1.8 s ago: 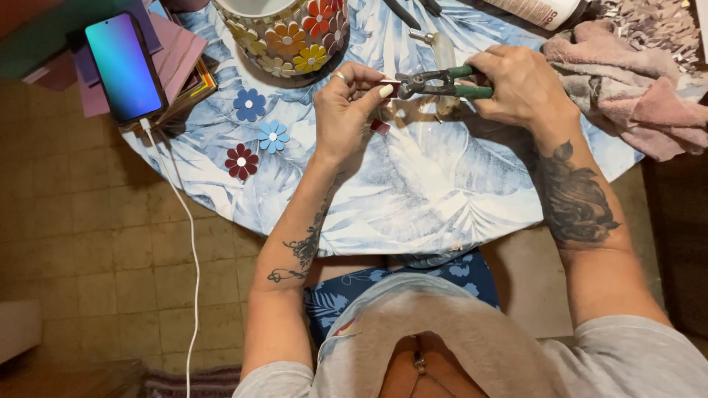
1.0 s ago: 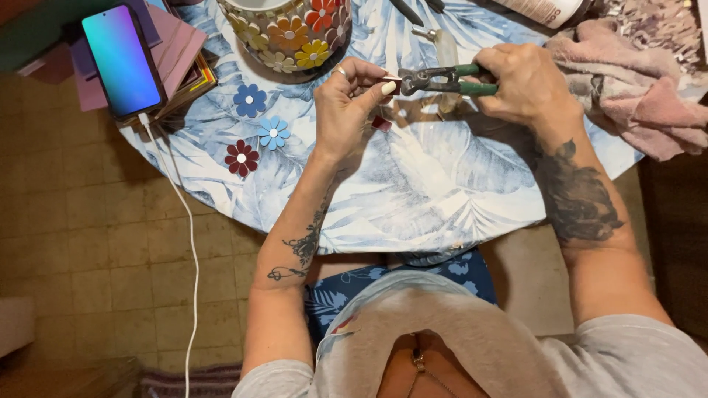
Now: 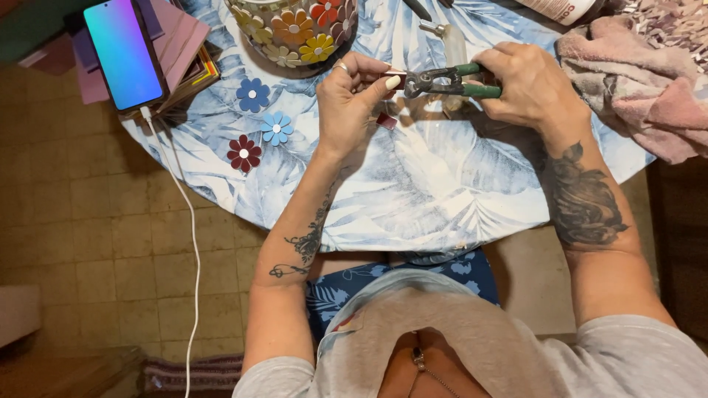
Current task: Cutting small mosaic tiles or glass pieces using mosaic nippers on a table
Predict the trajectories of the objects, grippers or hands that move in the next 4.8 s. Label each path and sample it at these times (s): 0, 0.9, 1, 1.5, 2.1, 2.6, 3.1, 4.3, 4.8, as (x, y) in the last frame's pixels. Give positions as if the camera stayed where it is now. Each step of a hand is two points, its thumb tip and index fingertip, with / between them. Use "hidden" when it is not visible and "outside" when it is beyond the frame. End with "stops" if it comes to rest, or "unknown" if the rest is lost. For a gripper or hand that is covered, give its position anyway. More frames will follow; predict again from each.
green-handled mosaic nippers: (448, 81) (448, 81) (448, 81) (451, 79) (458, 66) (449, 75) stops
dark red petal-shaped tile: (397, 75) (399, 78) (399, 79) (395, 77) (381, 68) (394, 71) (398, 74) stops
left hand: (396, 79)/(387, 72) (398, 79)/(389, 76) (398, 82)/(388, 76) (394, 76)/(384, 75) (383, 73)/(377, 59) (394, 75)/(390, 57) (396, 77)/(395, 64) stops
right hand: (477, 87)/(479, 66) (475, 80)/(488, 68) (477, 83)/(485, 68) (487, 85)/(494, 72) (489, 70)/(497, 58) (486, 86)/(484, 62) (485, 87)/(485, 63) (487, 92)/(484, 64) (488, 91)/(483, 60)

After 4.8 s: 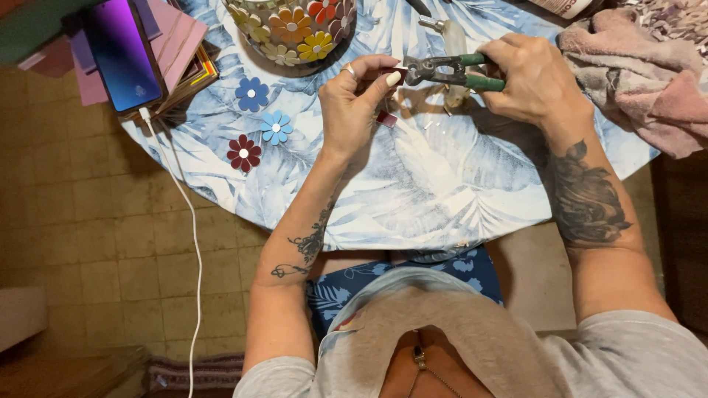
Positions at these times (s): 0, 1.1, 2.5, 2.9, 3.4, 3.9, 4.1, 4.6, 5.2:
green-handled mosaic nippers: (450, 71) (449, 73) (459, 57) (459, 55) (460, 52) (456, 59) (452, 66) (446, 72) (443, 76)
dark red petal-shaped tile: (398, 74) (390, 76) (322, 96) stops
dark red square tile: (386, 118) (386, 118) (386, 118) (387, 105) (388, 88) (386, 71) stops
left hand: (395, 75)/(396, 63) (389, 75)/(389, 61) (391, 133)/(377, 125) (389, 106)/(399, 93) (409, 97)/(399, 72) (391, 75)/(393, 58) (392, 72)/(388, 56) (386, 69)/(384, 51) (389, 69)/(389, 56)
right hand: (489, 87)/(484, 55) (485, 86)/(488, 66) (488, 65)/(500, 53) (486, 65)/(500, 50) (498, 70)/(503, 48) (487, 66)/(502, 56) (487, 81)/(490, 61) (481, 85)/(481, 61) (474, 86)/(479, 66)

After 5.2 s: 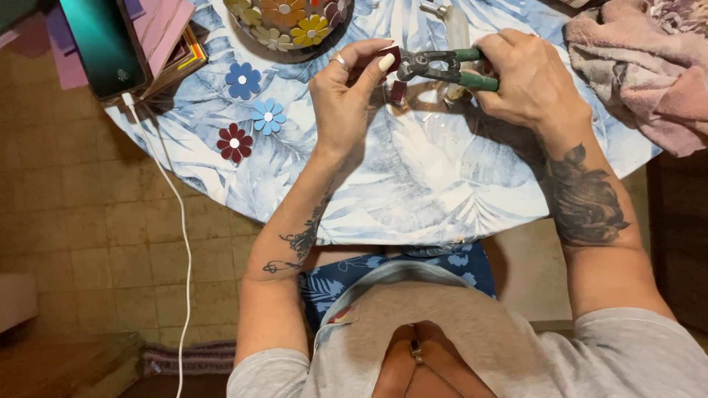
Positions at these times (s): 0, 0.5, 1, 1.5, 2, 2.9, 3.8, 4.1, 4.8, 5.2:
green-handled mosaic nippers: (445, 66) (444, 66) (456, 49) (458, 41) (452, 51) stops
left hand: (388, 60)/(388, 45) (387, 59)/(387, 46) (382, 61)/(372, 25) (391, 65)/(386, 35) (396, 66)/(396, 36) (395, 69)/(397, 38) (400, 72)/(401, 41) (398, 73)/(401, 42) (388, 87)/(400, 43) (386, 83)/(401, 43)
right hand: (477, 78)/(483, 57) (471, 72)/(484, 59) (487, 70)/(500, 46) (491, 68)/(495, 42) (485, 72)/(489, 53) (486, 72)/(490, 61) (487, 71)/(496, 68) (487, 72)/(495, 70) (480, 66)/(497, 63) (482, 65)/(506, 63)

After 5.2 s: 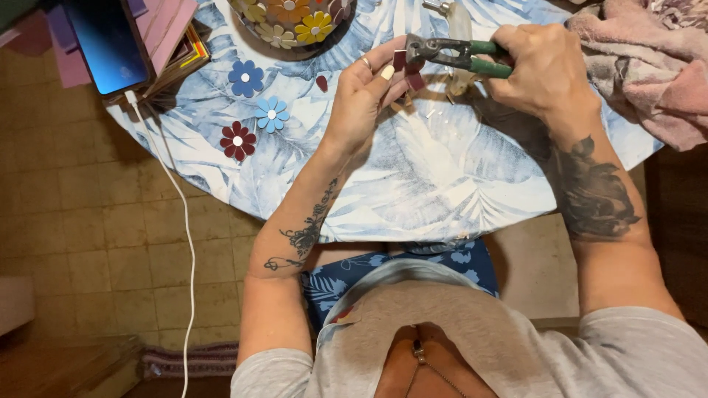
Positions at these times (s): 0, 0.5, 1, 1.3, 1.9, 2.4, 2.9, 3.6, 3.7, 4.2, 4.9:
green-handled mosaic nippers: (456, 54) (458, 47) (453, 59) (450, 62) (451, 66) (452, 69) (450, 68) (450, 71) (450, 71) (448, 78) (449, 69)
dark red square tile: (399, 61) (389, 55) (394, 58) (394, 58) (395, 62) (396, 65) (391, 67) (398, 68) (398, 69) (395, 82) (400, 64)
small dark red tile offcut: (415, 81) (395, 117) stops
left hand: (392, 79)/(407, 40) (387, 60)/(395, 37) (391, 53)/(392, 45) (393, 53)/(394, 47) (393, 56)/(398, 52) (393, 62)/(376, 99) (386, 65)/(376, 93) (393, 66)/(378, 98) (392, 68)/(376, 99) (389, 83)/(384, 99) (396, 63)/(390, 89)
right hand: (486, 62)/(510, 60) (491, 58)/(507, 48) (476, 76)/(491, 58) (479, 75)/(488, 63) (479, 74)/(493, 69) (481, 80)/(493, 72) (483, 80)/(502, 79) (487, 83)/(486, 69) (477, 77)/(487, 71) (475, 81)/(477, 65) (484, 81)/(484, 75)

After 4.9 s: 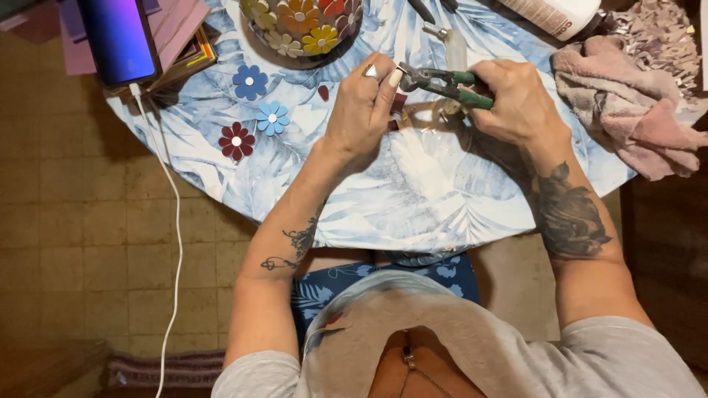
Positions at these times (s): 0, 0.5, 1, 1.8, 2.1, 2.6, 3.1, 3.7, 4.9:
left hand: (395, 70)/(387, 94) (393, 75)/(375, 104) (390, 79)/(377, 103) (391, 73)/(386, 102) (392, 74)/(377, 105) (392, 77)/(369, 105) (393, 80)/(380, 101) (397, 73)/(385, 109) (393, 81)/(375, 105)

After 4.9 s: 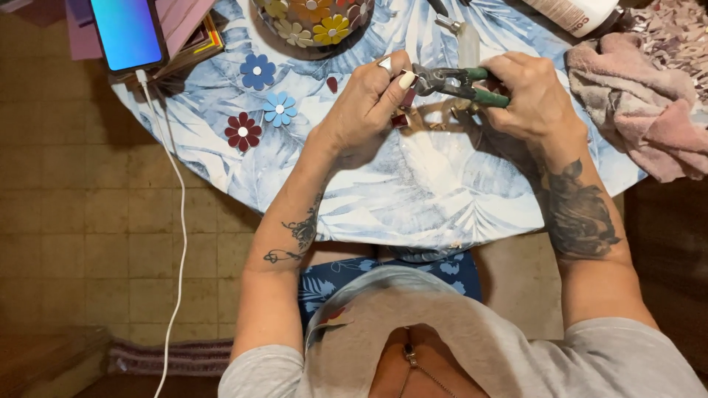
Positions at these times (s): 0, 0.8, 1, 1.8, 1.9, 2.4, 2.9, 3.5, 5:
left hand: (409, 75)/(388, 99) (410, 69)/(401, 93) (406, 70)/(398, 93) (410, 69)/(398, 94) (412, 69)/(403, 97) (408, 69)/(391, 95) (409, 71)/(394, 96) (409, 69)/(404, 87) (413, 74)/(402, 96)
right hand: (491, 98)/(484, 79) (487, 91)/(489, 86) (489, 93)/(504, 92) (491, 98)/(492, 85) (485, 94)/(491, 85) (489, 101)/(486, 80) (484, 96)/(483, 81) (493, 94)/(491, 84) (488, 98)/(489, 74)

